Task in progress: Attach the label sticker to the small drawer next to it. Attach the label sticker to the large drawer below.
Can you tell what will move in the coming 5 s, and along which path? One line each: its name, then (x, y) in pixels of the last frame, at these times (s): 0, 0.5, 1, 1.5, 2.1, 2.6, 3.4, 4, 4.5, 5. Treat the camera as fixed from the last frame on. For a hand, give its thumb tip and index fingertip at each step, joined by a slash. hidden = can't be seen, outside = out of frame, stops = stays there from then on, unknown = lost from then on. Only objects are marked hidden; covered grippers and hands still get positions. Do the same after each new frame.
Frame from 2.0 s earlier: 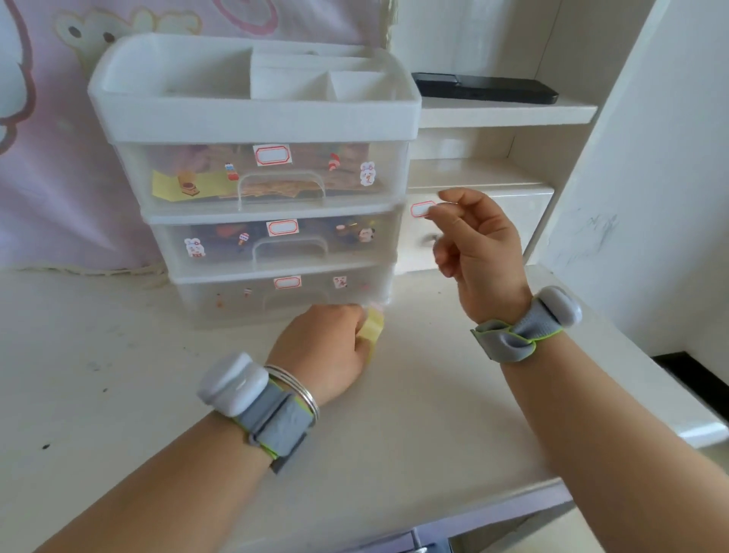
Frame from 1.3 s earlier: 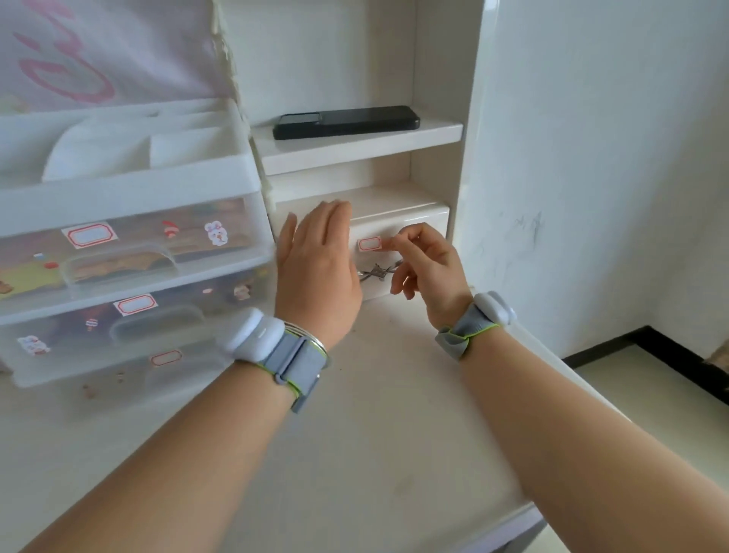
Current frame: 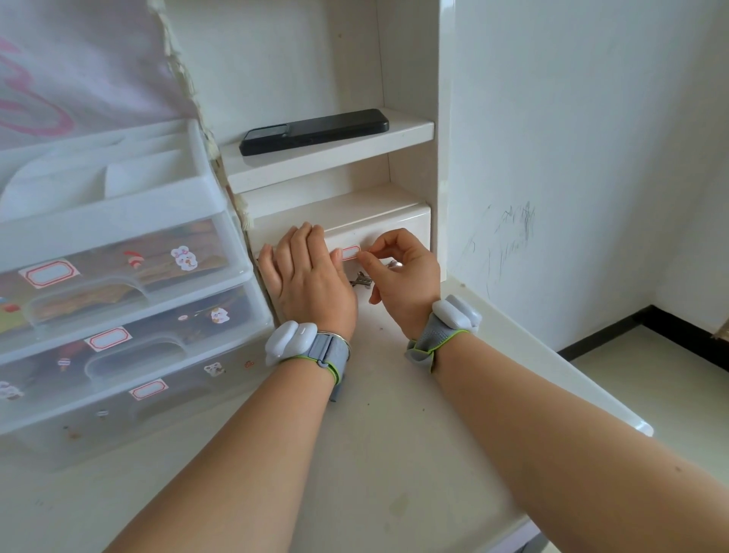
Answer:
yellow sticker backing strip: hidden hidden hidden hidden (263, 411) (263, 411) (207, 463) (171, 529) outside outside
left hand: (327, 249)/(313, 230) (347, 245)/(316, 236) (343, 242)/(319, 238) (336, 261)/(319, 236) (223, 399)/(220, 351) (148, 486)/(129, 447) (137, 484)/(133, 453) (185, 524)/(164, 479) (188, 529)/(177, 493) (157, 520)/(173, 499)
right hand: (363, 252)/(375, 256) (389, 255)/(386, 249) (394, 255)/(390, 251) (393, 251)/(393, 247) (322, 360)/(328, 348) (227, 419)/(294, 379) (217, 442)/(229, 438) (208, 471)/(193, 481) (200, 481)/(192, 473) (199, 485)/(199, 489)

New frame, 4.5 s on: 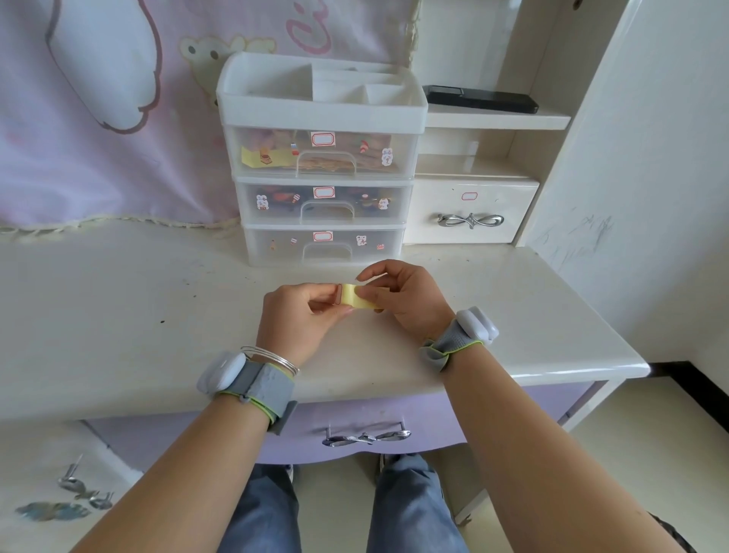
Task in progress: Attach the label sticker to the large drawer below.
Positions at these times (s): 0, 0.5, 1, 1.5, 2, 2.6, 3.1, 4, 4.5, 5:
red-bordered white label sticker: hidden hidden hidden hidden (334, 284) (330, 280) (354, 298) (360, 309) (385, 289) (372, 424)
left hand: (352, 307)/(348, 288) (335, 297)/(342, 292) (329, 287)/(337, 294) (342, 284)/(340, 289) (332, 282)/(339, 290) (320, 274)/(317, 298) (349, 287)/(327, 316) (351, 305)/(320, 338) (349, 309)/(320, 340) (329, 400)/(327, 365)
right hand: (357, 289)/(359, 280) (356, 291)/(363, 288) (355, 291)/(361, 286) (355, 292)/(361, 288) (353, 295)/(359, 291) (363, 277)/(366, 285) (356, 275)/(358, 303) (360, 287)/(365, 317) (396, 278)/(397, 298) (379, 423)/(377, 426)

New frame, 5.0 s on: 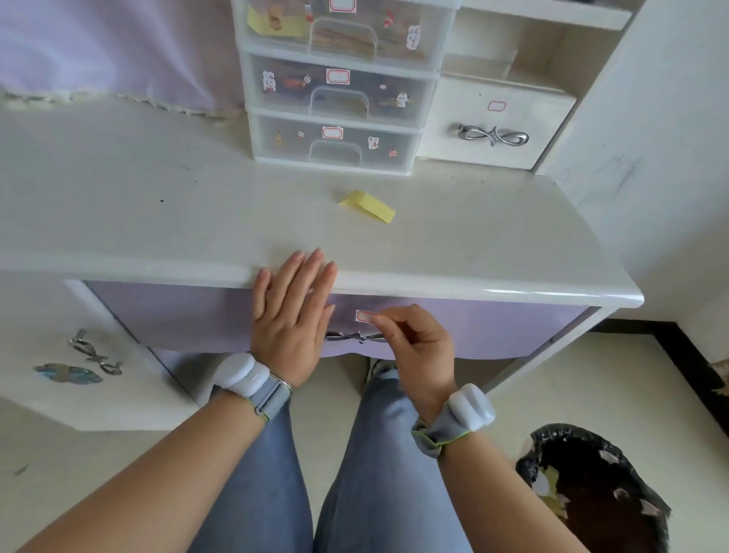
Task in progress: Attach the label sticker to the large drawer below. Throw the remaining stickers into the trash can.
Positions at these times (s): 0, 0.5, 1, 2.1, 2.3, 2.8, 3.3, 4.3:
yellow sticker backing strip: (369, 205) (369, 205) (369, 205) (369, 205) (369, 205) (369, 205) (391, 189) (620, 461)
red-bordered white label sticker: (366, 316) (354, 302) hidden (357, 301) (361, 301) (361, 301) (361, 301) hidden
left hand: (326, 294)/(327, 259) (348, 293)/(329, 257) (350, 285)/(328, 259) (344, 300)/(327, 259) (339, 296)/(328, 258) (359, 285)/(331, 260) (338, 302)/(329, 263) (596, 318)/(627, 280)
right hand: (373, 319)/(370, 322) (370, 304)/(363, 298) (373, 299)/(370, 308) (363, 295)/(368, 335) (396, 285)/(409, 326) (362, 199)/(377, 169) (403, 189)/(393, 183) (604, 464)/(609, 457)

